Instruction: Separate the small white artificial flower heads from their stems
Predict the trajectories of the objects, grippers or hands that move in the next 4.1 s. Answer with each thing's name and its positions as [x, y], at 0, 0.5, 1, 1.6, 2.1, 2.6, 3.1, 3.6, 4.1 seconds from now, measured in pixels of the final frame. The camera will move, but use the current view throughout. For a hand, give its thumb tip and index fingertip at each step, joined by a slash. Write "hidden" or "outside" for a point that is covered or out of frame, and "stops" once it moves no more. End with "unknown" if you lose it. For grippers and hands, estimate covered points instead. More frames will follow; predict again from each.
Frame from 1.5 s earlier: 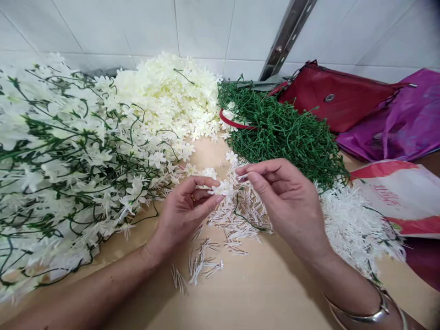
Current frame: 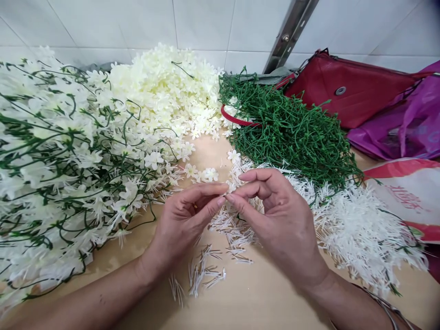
small white flower head: [230, 188] [230, 191] [229, 192] [305, 154] [287, 160] [265, 181] [248, 197] [242, 199] [241, 200]
thin green plastic stem: [242, 220] [242, 220] [242, 220] [242, 220] [232, 214] [230, 222] [223, 237] [221, 237] [218, 242]
left hand: [226, 199]/[233, 190] [224, 198]/[230, 195] [224, 200]/[225, 190] [237, 205]/[243, 201] [242, 182]/[242, 184] [246, 187]/[241, 190] [239, 203]/[235, 208] [235, 201]/[233, 208] [234, 202]/[230, 213]
right hand: [230, 194]/[240, 180] [226, 197]/[225, 186] [234, 196]/[234, 201] [302, 152]/[314, 162] [288, 161]/[293, 167] [265, 177]/[261, 176] [246, 194]/[246, 199] [239, 196]/[244, 204] [236, 197]/[238, 204]

